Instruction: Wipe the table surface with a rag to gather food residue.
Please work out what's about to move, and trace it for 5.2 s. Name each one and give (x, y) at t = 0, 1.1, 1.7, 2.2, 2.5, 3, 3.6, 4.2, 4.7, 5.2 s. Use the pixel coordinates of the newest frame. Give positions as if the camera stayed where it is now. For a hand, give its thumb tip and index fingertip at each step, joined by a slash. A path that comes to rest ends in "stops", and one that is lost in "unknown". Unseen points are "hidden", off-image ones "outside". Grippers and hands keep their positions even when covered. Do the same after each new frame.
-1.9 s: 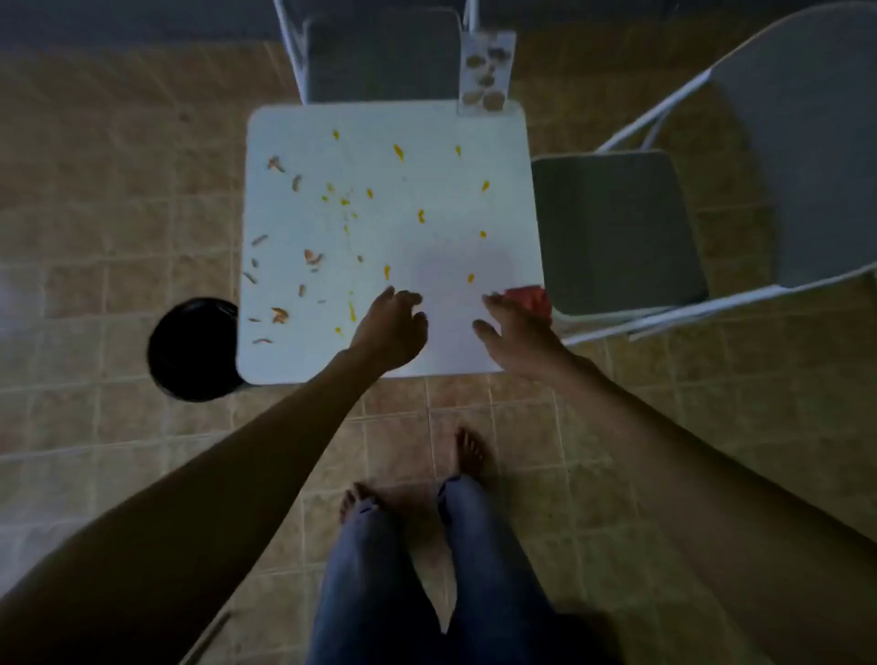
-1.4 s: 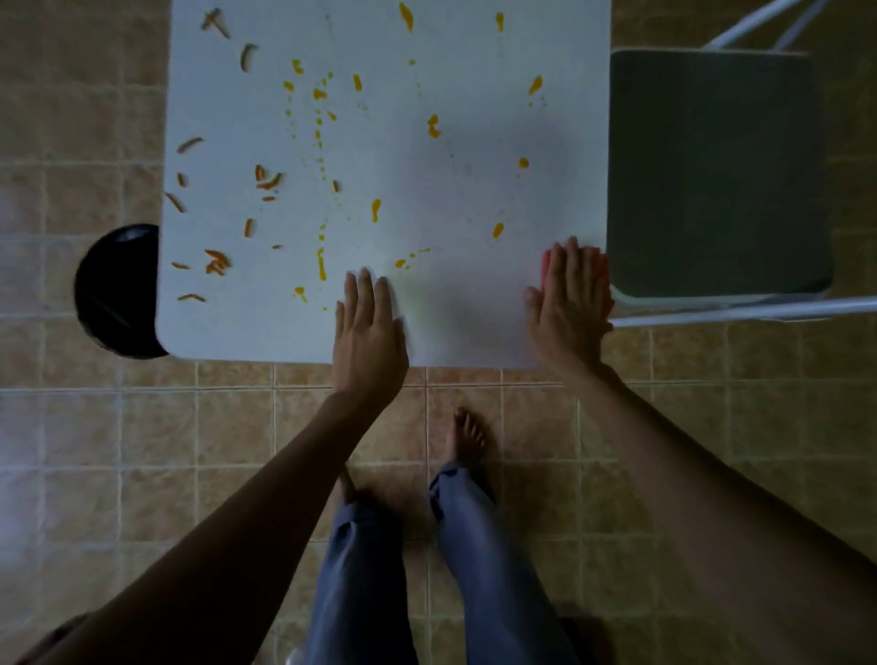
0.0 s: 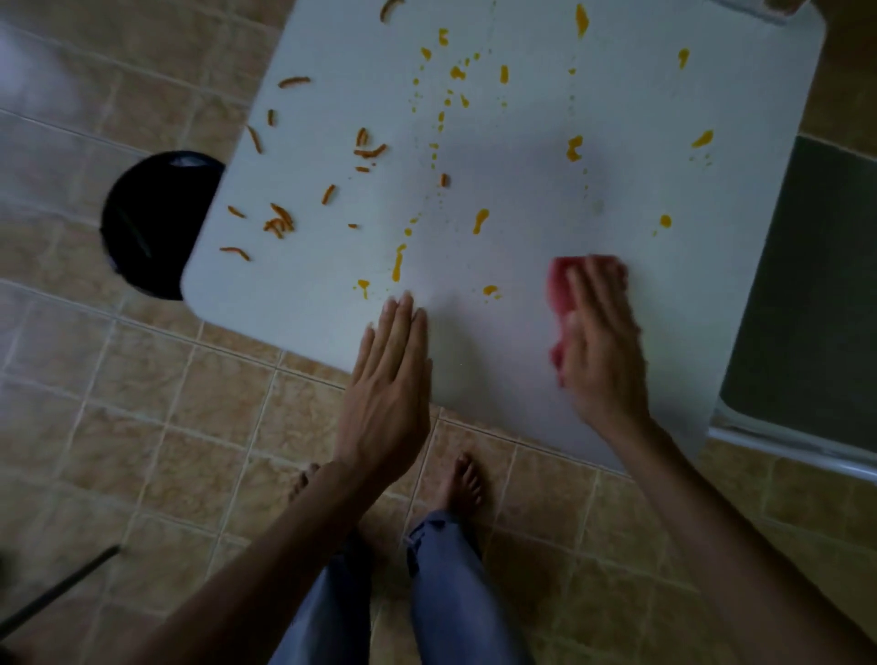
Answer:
red rag: (586, 304) (446, 311) (399, 275) (402, 285) (496, 268) (499, 224) (441, 176) (423, 131) (560, 225) (655, 308)
left hand: (418, 362)/(412, 313) (312, 343)/(288, 296) (302, 329)/(277, 284) (319, 328)/(294, 288) (372, 287)/(355, 238) (385, 237)/(364, 192) (382, 246)/(362, 201) (382, 244)/(363, 200) (381, 249)/(362, 205) (520, 200)/(509, 156)
right hand: (575, 312)/(581, 270) (418, 327)/(430, 279) (387, 308)/(366, 261) (395, 319)/(372, 272) (470, 288)/(465, 245) (481, 249)/(472, 202) (425, 201)/(416, 156) (415, 169)/(386, 128) (533, 246)/(544, 193) (620, 319)/(650, 284)

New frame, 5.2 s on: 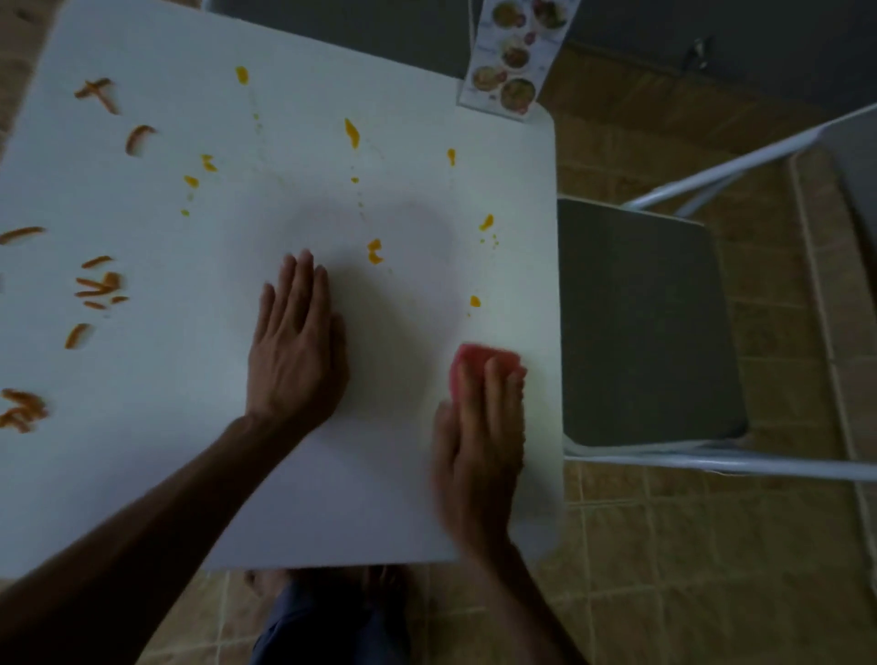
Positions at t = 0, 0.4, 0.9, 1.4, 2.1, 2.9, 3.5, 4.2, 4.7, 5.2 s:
red rag: (486, 385) (501, 313) (446, 298) (403, 285) (419, 276) (407, 154) (334, 185) (312, 135) (280, 111) (242, 169)
left hand: (328, 315)/(308, 272) (326, 302)/(303, 256) (324, 301)/(303, 259) (320, 301)/(301, 260) (312, 289)/(295, 235) (315, 289)/(298, 237) (309, 291)/(292, 238) (243, 290)/(210, 235) (245, 290)/(209, 235) (217, 305)/(181, 257)
right hand: (457, 407)/(475, 365) (474, 297)/(497, 277) (414, 302)/(436, 261) (377, 304)/(377, 256) (429, 306)/(396, 264) (395, 177)/(381, 132) (339, 211)/(307, 174) (322, 156)/(286, 126) (294, 128)/(260, 107) (253, 193)/(212, 166)

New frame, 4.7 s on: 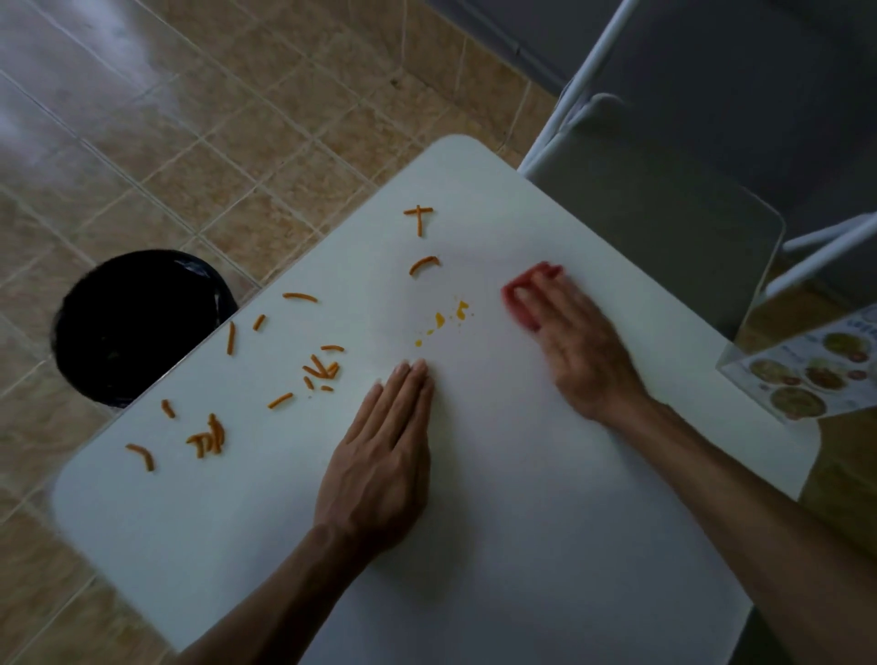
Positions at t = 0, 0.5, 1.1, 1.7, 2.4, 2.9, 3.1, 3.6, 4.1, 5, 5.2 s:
red rag: (545, 302) (483, 338) (526, 371) (513, 407) (391, 451) (505, 207) (459, 207) (367, 264) (367, 301) (156, 582) (126, 549)
orange food scraps: (288, 365) (288, 365) (288, 365) (288, 365) (288, 365) (288, 365) (288, 365) (279, 364) (282, 371) (265, 379) (265, 379)
left hand: (417, 439)/(422, 378) (388, 444)/(390, 388) (362, 471)/(357, 412) (327, 487)/(328, 426) (306, 490)/(305, 429) (380, 449)/(389, 378) (385, 449)/(390, 378) (391, 448)/(393, 380) (349, 516)/(357, 450) (26, 563)/(36, 493) (17, 557)/(41, 490)
right hand: (548, 324)/(529, 287) (479, 364)/(461, 320) (514, 392)/(511, 344) (481, 427)/(501, 378) (401, 495)/(356, 444) (505, 219)/(490, 177) (453, 213)/(430, 174) (364, 288)/(325, 256) (366, 320)/(341, 288) (119, 635)/(91, 571) (85, 613)/(56, 537)

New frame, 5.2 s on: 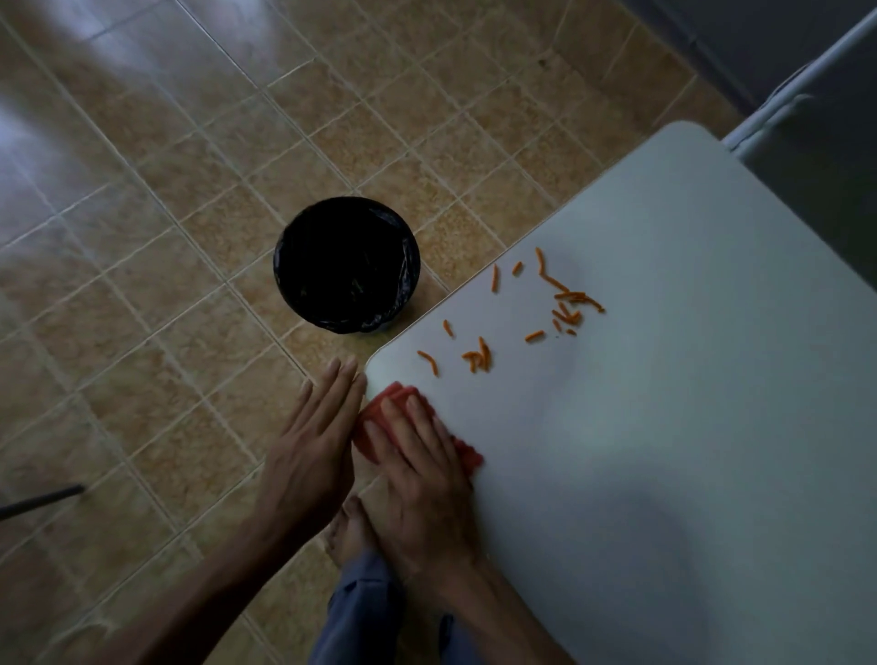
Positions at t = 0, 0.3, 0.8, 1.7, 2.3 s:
red rag: (411, 433) (406, 383) (472, 317) (497, 401) (560, 432)
orange food scraps: (526, 315) (524, 317) (546, 308) (568, 299) (568, 299)
left hand: (351, 421)/(355, 375) (333, 399)/(335, 353) (406, 386)/(407, 338) (417, 395)/(420, 342) (470, 374)/(475, 324)
right hand: (374, 477)/(374, 412) (381, 411)/(378, 360) (433, 326)/(455, 288) (479, 426)/(474, 380) (549, 461)/(544, 411)

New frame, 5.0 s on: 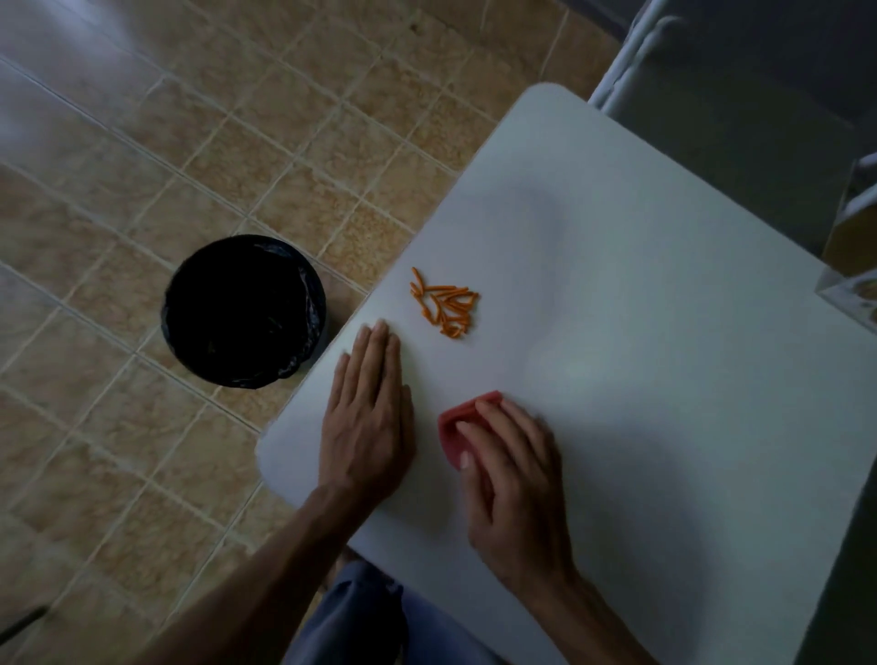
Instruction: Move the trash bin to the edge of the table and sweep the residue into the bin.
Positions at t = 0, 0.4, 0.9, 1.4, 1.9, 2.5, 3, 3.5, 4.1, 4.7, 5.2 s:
red rag: (486, 439) (466, 444) hidden hidden hidden (471, 431) (541, 377) (394, 259) (421, 294) (365, 255) (464, 279)
black trash bin: (244, 311) (244, 311) (244, 311) (247, 307) (246, 253) (348, 272) (352, 273) (361, 289) (357, 298) (347, 292) (344, 291)
orange food scraps: (447, 306) (447, 306) (447, 306) (447, 306) (447, 306) (447, 306) (447, 306) (351, 266) hidden hidden (340, 292)
left hand: (402, 388)/(383, 337) (263, 360)/(259, 327) (181, 351)/(204, 364) (198, 348)/(197, 353) (205, 313)/(210, 300) (296, 330)/(287, 336) (305, 324)/(288, 328) (297, 340)/(280, 336) (291, 358)/(276, 349) (287, 353)/(271, 347) (287, 353)/(271, 344)
right hand: (474, 451)/(462, 418) (317, 303)/(317, 287) (253, 294)/(262, 267) (299, 281)/(313, 268) (301, 215)/(330, 195) (441, 415)/(468, 389) (528, 358)/(579, 356) (385, 273)/(423, 227) (402, 287)/(437, 266) (383, 238)/(378, 233) (482, 255)/(474, 239)

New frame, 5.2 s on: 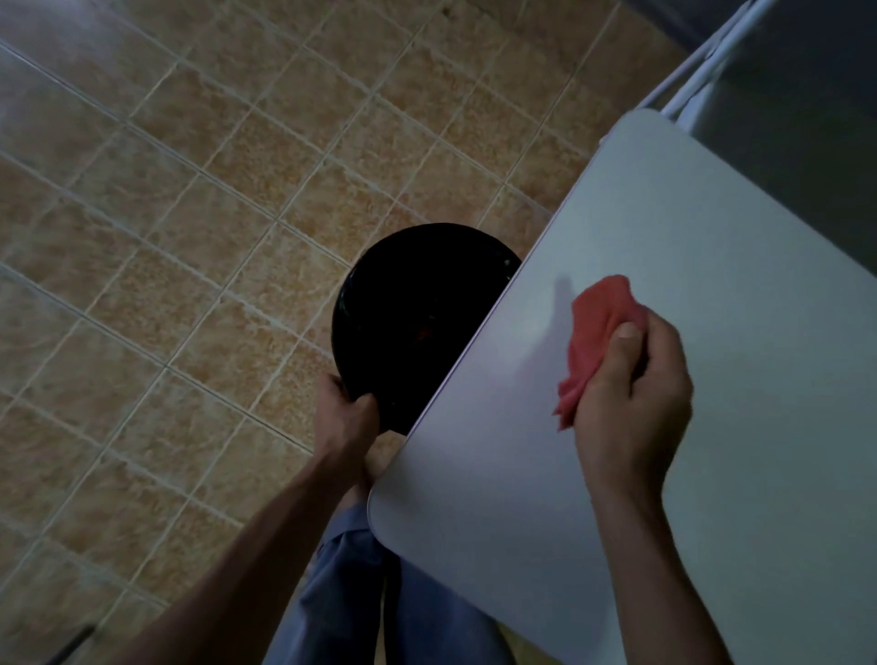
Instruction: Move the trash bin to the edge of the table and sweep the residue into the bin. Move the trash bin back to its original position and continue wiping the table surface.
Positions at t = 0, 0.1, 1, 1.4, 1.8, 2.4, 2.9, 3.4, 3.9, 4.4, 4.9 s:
red rag: (600, 343) (563, 371) (559, 384) (531, 277) (458, 353) (583, 301) (587, 302) (587, 302) (587, 302) (587, 302) (572, 310)
black trash bin: (433, 329) (433, 331) (438, 329) (435, 328) (445, 328) (436, 312) (383, 304) (326, 335) (324, 338) (314, 330) (333, 313)
orange food scraps: (426, 329) (424, 334) hidden hidden hidden (427, 315) (372, 305) (315, 329) (316, 334) (314, 325) (347, 308)
left hand: (378, 396)/(362, 386) (379, 397)/(363, 388) (379, 392)/(363, 386) (378, 392)/(364, 383) (391, 390)/(371, 385) (377, 382)/(362, 374) (332, 380)/(318, 375) (285, 398)/(275, 399) (287, 385)/(274, 393) (318, 356)/(300, 349) (516, 297)/(516, 245)
right hand: (635, 327)/(615, 304) (569, 350)/(570, 320) (531, 406)/(555, 371) (519, 292)/(529, 254) (466, 372)/(451, 330) (566, 324)/(582, 286) (422, 235)/(443, 186) (371, 284)/(369, 270) (370, 293)/(367, 270) (362, 279)/(359, 261) (573, 288)/(572, 265)

